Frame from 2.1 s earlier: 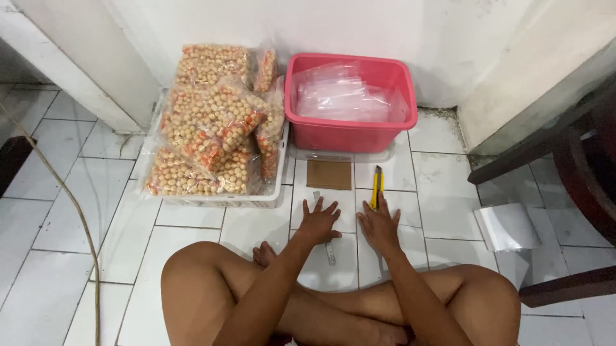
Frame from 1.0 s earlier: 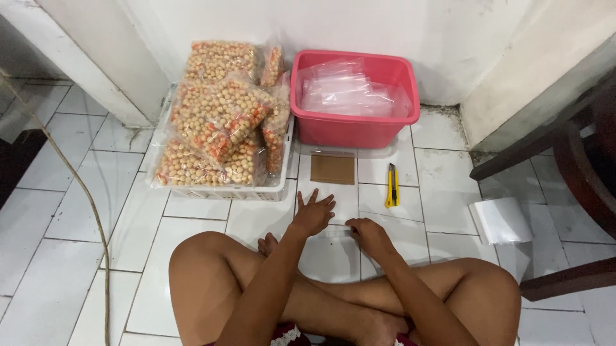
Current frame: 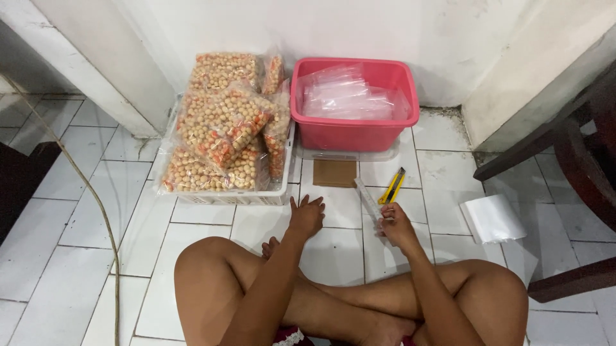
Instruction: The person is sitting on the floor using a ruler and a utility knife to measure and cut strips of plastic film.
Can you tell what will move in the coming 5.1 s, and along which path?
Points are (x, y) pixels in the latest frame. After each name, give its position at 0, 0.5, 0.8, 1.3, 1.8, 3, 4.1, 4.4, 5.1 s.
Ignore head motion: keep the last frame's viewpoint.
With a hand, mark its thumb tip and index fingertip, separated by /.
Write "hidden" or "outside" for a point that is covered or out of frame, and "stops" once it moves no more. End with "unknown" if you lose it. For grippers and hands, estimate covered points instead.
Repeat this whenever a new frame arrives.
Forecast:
metal ruler: (372, 209) (365, 215) (369, 219) (358, 218) stops
left hand: (322, 216)/(322, 208) (323, 219)/(320, 207) (320, 218)/(318, 208) (318, 218)/(317, 208) (320, 216)/(317, 209) (337, 221)/(334, 204) (354, 229)/(353, 208) stops
right hand: (382, 220)/(382, 212) (361, 243)/(365, 216) (361, 248)/(370, 215) (355, 243)/(364, 220) (355, 229)/(361, 212) (365, 227)/(364, 213) (419, 198)/(437, 179) (450, 216)/(461, 197) (462, 224)/(470, 202)

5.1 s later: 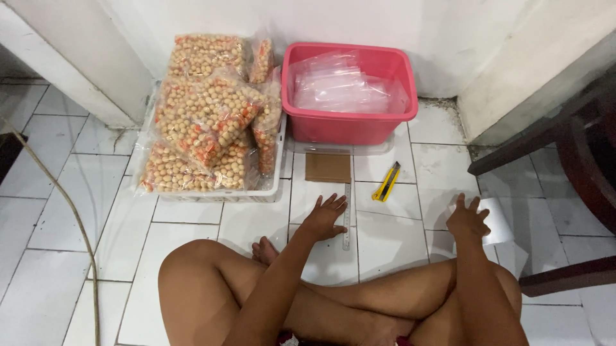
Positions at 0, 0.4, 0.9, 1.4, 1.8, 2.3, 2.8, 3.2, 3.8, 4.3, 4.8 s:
yellow utility knife: (387, 182) (387, 182) (387, 182) (388, 181) (384, 195) (388, 195) (387, 195) (387, 195) (387, 194) (386, 191) (360, 198)
right hand: (454, 220)/(462, 197) (399, 215)/(408, 190) (396, 215)/(405, 189) (375, 207)/(373, 202) (385, 203)/(391, 192) (390, 203)/(392, 197) (391, 202)/(392, 197) (391, 202)/(392, 196) (390, 203)/(393, 196) (390, 200)/(392, 191) (362, 203)/(361, 188)

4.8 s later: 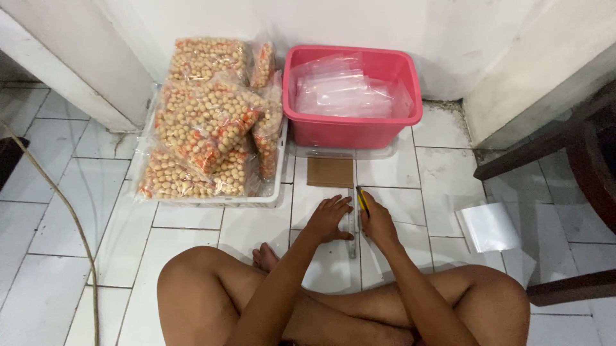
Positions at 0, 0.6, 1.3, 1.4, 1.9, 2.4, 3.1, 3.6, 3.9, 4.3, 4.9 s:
yellow utility knife: (363, 203) (358, 202) (356, 202) (357, 207) (363, 233) (364, 205) (358, 199) (357, 205) (360, 233) (366, 237) (358, 216)
right hand: (365, 208)/(364, 193) (361, 210)/(360, 191) (359, 211)/(359, 194) (361, 217)/(360, 201) (367, 241)/(364, 228) (365, 210)/(365, 196) (362, 207)/(360, 189) (360, 211)/(358, 196) (364, 243)/(361, 227) (370, 241)/(363, 227) (359, 224)/(357, 209)

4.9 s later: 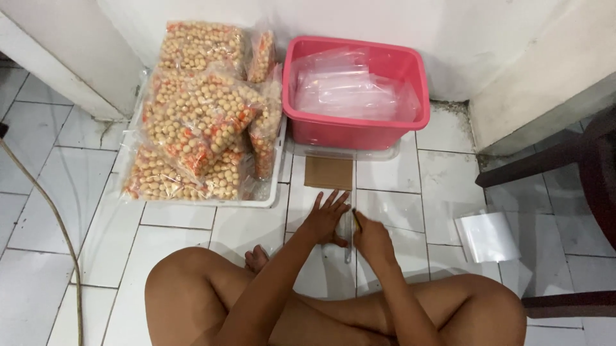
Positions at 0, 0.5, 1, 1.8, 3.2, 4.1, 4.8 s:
yellow utility knife: (357, 221) (365, 236) (357, 206) (367, 240) (388, 204) (416, 197) (399, 197)
clear plastic film strip: hidden hidden hidden (322, 210) (323, 210) (323, 204) (323, 197)
left hand: (349, 247)/(349, 206) (349, 249)/(348, 210) (349, 248)/(347, 211) (348, 238)/(348, 211) (340, 239)/(341, 202) (344, 227)/(340, 199) (332, 196)/(331, 199)
right hand: (358, 231)/(357, 214) (367, 245)/(363, 230) (361, 215)/(358, 198) (374, 249)/(369, 239) (383, 222)/(398, 199) (408, 214)/(434, 196) (393, 217)/(409, 197)

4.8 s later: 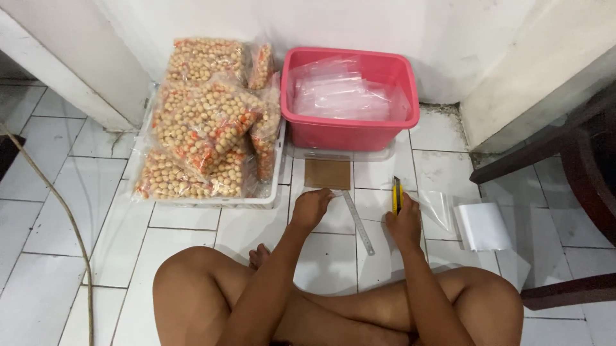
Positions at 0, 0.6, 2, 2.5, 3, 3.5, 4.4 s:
clear plastic film strip: (322, 197) (351, 210) (347, 185) stops
left hand: (331, 196)/(330, 199) (349, 207)/(349, 211) (327, 192)/(329, 187) (323, 190)/(324, 186) (306, 186)/(310, 184) (330, 191)/(335, 188) (326, 192)/(330, 191)
right hand: (390, 214)/(405, 194) (355, 212)/(355, 208) (366, 192)/(373, 192) (367, 190)/(376, 192) (373, 190)/(380, 190) (367, 193)/(373, 193) (365, 193)/(373, 191)

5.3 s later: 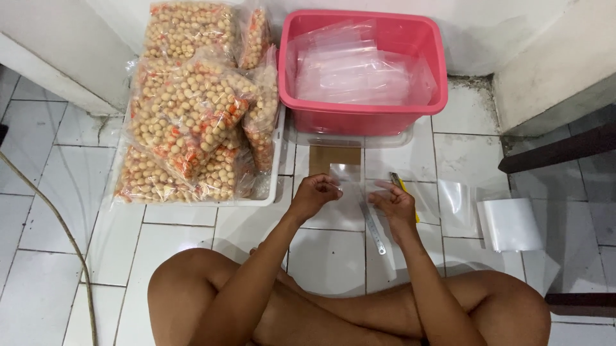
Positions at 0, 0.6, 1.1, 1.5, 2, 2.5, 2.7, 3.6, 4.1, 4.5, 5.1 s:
left hand: (339, 194)/(340, 186) (342, 195)/(339, 187) (342, 194)/(343, 190) (331, 189)/(335, 187) (327, 184)/(333, 183) (328, 179)/(331, 180) (332, 185)/(334, 185) (335, 197)/(336, 194) (344, 195)/(347, 191) (342, 193)/(351, 191) (345, 192)/(343, 186)
right hand: (369, 196)/(376, 183) (367, 197)/(374, 185) (370, 197)/(373, 181) (371, 196)/(381, 188) (383, 189)/(385, 184) (387, 191)/(379, 187) (383, 192)/(373, 186) (403, 185)/(386, 170) (371, 197)/(373, 180) (379, 189)/(377, 184) (368, 197)/(376, 183)

